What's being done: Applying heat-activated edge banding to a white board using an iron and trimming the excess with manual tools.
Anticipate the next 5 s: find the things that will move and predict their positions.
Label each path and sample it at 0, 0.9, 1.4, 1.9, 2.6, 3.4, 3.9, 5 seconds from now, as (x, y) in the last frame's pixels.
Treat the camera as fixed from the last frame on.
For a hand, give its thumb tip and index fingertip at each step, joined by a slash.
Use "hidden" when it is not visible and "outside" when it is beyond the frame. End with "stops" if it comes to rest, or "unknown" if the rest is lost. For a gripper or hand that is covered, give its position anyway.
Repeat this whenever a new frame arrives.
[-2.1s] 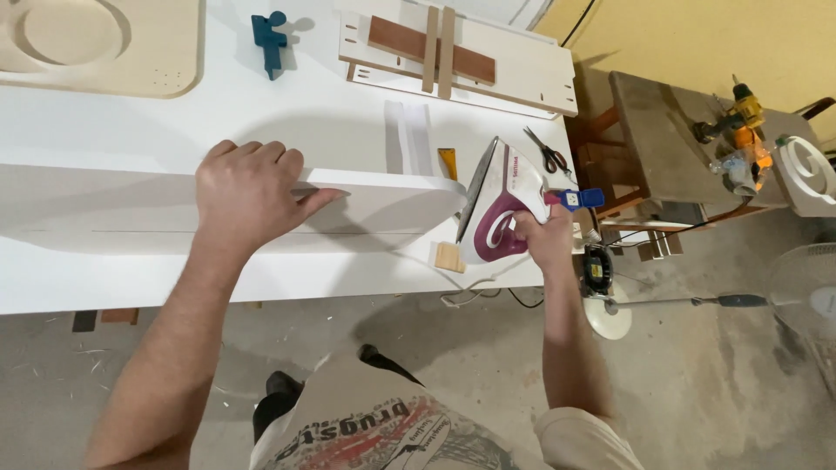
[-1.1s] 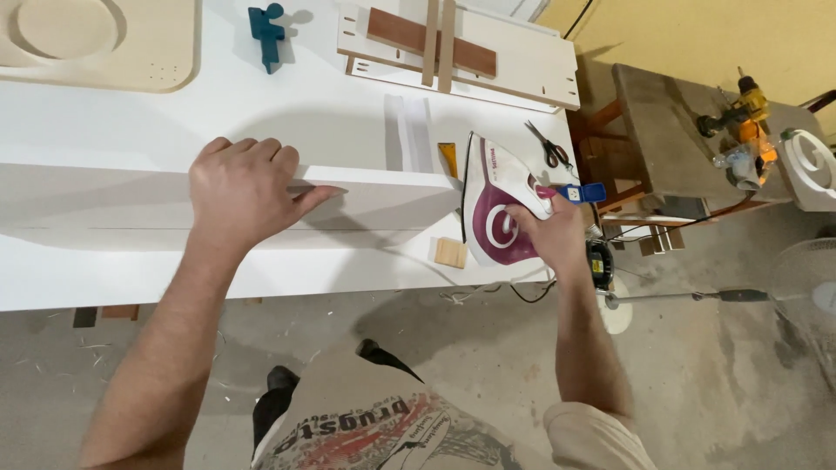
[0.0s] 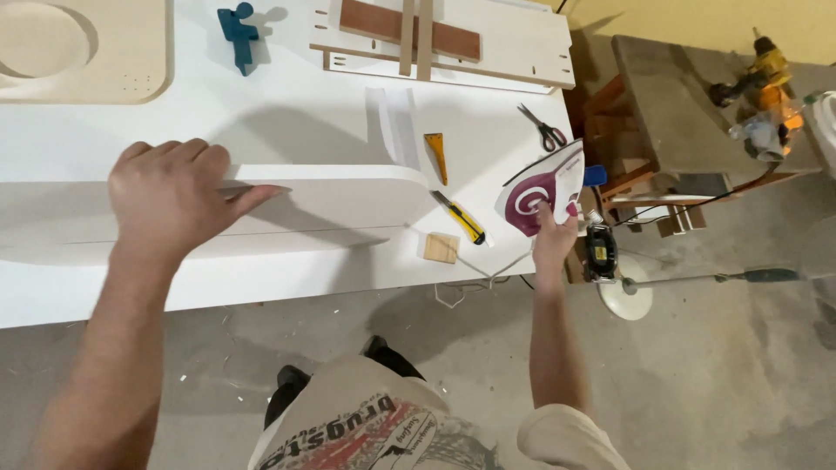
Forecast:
white and purple clothes iron: (545, 191) (527, 204) stops
small wooden block: (440, 248) (440, 248) (442, 230) (437, 198) (437, 190) (439, 201) (413, 187) (439, 193)
long white board with rounded corner: (144, 217) (189, 205) (175, 210) (172, 206) (163, 210) (171, 208) (151, 215) (169, 210)
left hand: (289, 189)/(202, 193) (318, 189)/(259, 183) (329, 190)/(271, 184) (328, 195)/(282, 187) stops
right hand: (540, 204)/(559, 193) (512, 217)/(525, 218) (435, 244)/(448, 215) (422, 221)/(433, 166) (424, 212)/(429, 155) (424, 221)/(434, 173) (405, 219)/(404, 156) (424, 220)/(432, 162)

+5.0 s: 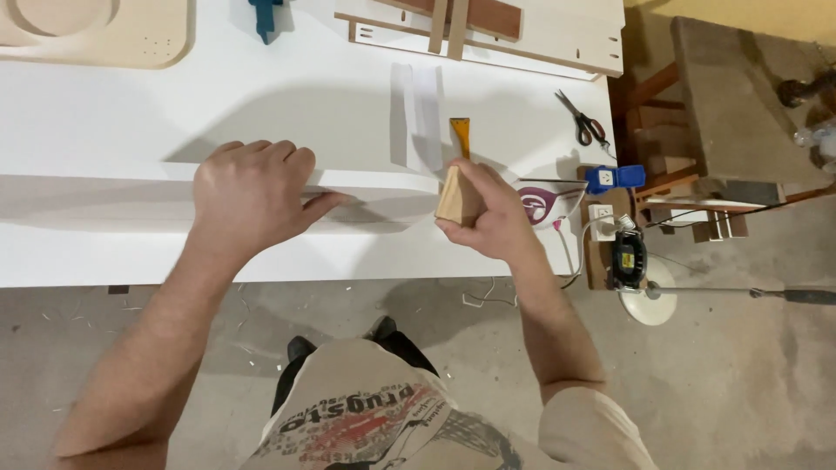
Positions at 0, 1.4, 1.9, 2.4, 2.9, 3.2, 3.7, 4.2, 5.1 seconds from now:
small wooden block: (457, 197) (460, 202) (446, 197) (484, 207) (445, 244) stops
long white board with rounded corner: (167, 201) (156, 205) (159, 208) (159, 192) (173, 140) (197, 143) (191, 147) (188, 147) (175, 155)
left hand: (338, 198)/(290, 189) (341, 201)/(290, 191) (338, 201)/(287, 189) (337, 180)/(288, 159) (331, 147)/(270, 116) (330, 152)/(262, 120) (331, 155)/(268, 124) stops
right hand: (439, 224)/(453, 163) (438, 226)/(456, 167) (423, 220)/(446, 158) (472, 211)/(485, 198) (430, 248)/(457, 232) (431, 199)/(456, 181) (426, 145)/(438, 134) (423, 150)/(454, 130) (417, 156)/(444, 131)

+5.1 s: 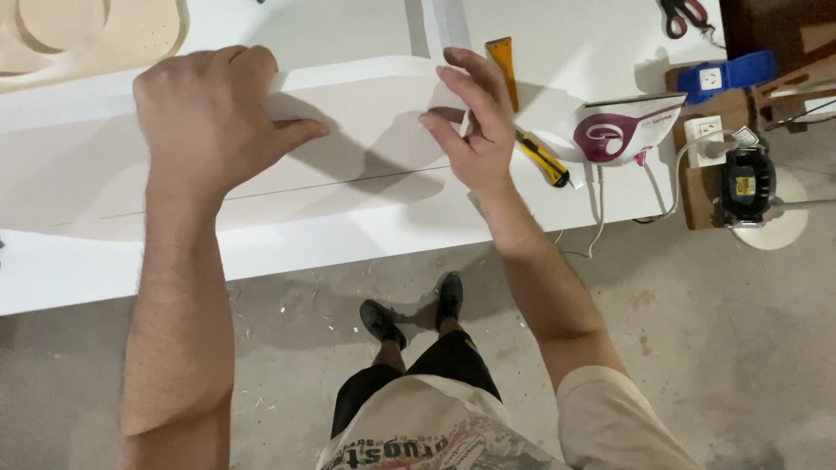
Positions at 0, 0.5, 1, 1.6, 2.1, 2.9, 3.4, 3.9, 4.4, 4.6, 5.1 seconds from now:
white and purple clothes iron: (623, 132) (623, 132) (623, 132) (623, 132) (623, 132) (627, 139) (669, 127) (572, 248) (541, 254) (539, 253) (527, 263)
long white board with rounded corner: (144, 170) (149, 158) (142, 168) (134, 190) (129, 214) (149, 251) (115, 250) (143, 225) (143, 225) (135, 228) (136, 227)
left hand: (334, 128)/(243, 108) (326, 128)/(241, 105) (332, 133)/(246, 113) (327, 142)/(248, 127) (321, 158)/(263, 123) (411, 173)/(439, 163) (407, 164)/(422, 141) (353, 168)/(312, 150) (354, 168)/(313, 154) stops
right hand: (428, 108)/(456, 66) (433, 107)/(448, 83) (426, 104)/(439, 82) (430, 119)/(445, 94) (433, 130)/(447, 101) (599, 153)/(634, 146) (653, 138)/(676, 139) (613, 212)/(646, 215) (580, 231)/(613, 204) (572, 231)/(607, 203) (545, 249)/(595, 211)

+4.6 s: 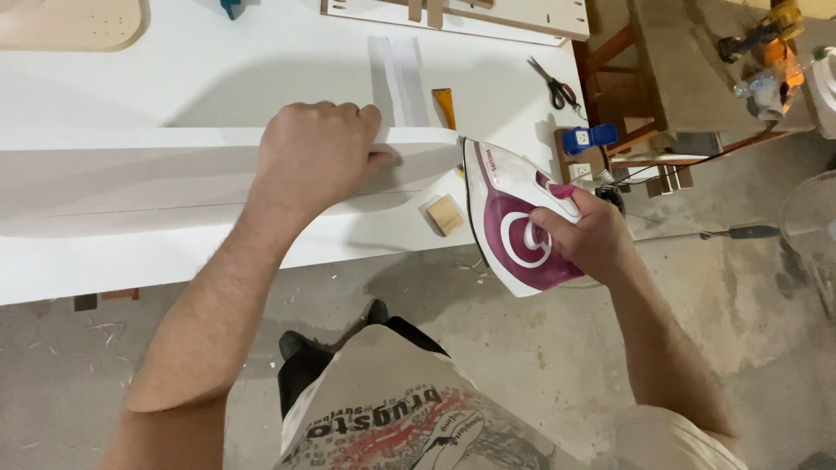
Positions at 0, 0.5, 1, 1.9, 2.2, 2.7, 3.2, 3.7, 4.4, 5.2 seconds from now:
white and purple clothes iron: (519, 219) (519, 221) (520, 223) (539, 241) (538, 247) (532, 249) (529, 250) (512, 232) (497, 219) (535, 235)
long white board with rounded corner: (176, 185) (177, 184) (174, 184) (176, 187) (181, 182) (175, 189) (170, 187) (171, 178) (161, 173) (177, 180)
left hand: (381, 159)/(347, 145) (384, 158)/(349, 145) (382, 159)/(348, 145) (415, 151)/(442, 148) (413, 154)/(444, 152) (407, 164)/(437, 155) (402, 160)/(437, 152) (406, 147)/(424, 105) (413, 145)/(429, 110) (408, 153)/(442, 147)
right hand: (528, 215)/(547, 199) (515, 224)/(543, 201) (517, 223)/(545, 200) (555, 241)/(571, 248) (559, 250)/(568, 263) (557, 249)/(562, 268) (554, 248)/(557, 270) (539, 224)/(549, 235) (507, 218)/(527, 204) (552, 243)/(554, 270)

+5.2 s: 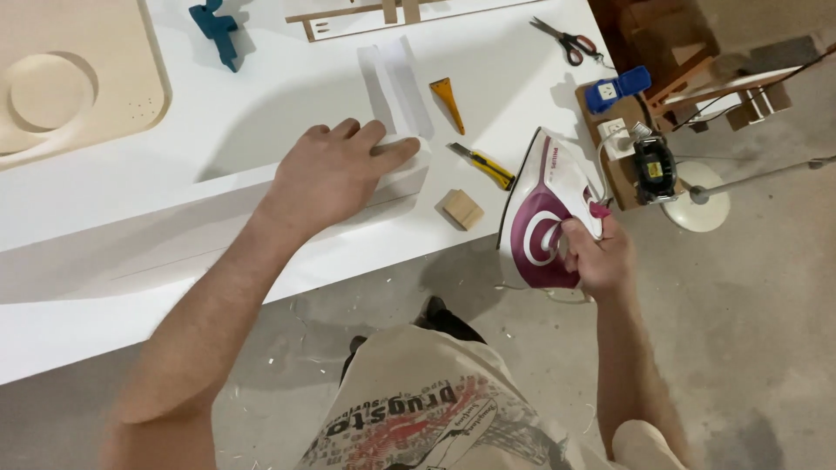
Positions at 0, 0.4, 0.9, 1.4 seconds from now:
white and purple clothes iron: (547, 215) (548, 212) (553, 211) (561, 194)
long white board with rounded corner: (167, 243) (177, 239) (202, 235) (212, 234)
right hand: (564, 222)/(571, 250) (567, 219)/(574, 239) (570, 218)/(575, 222) (572, 208)/(577, 216)

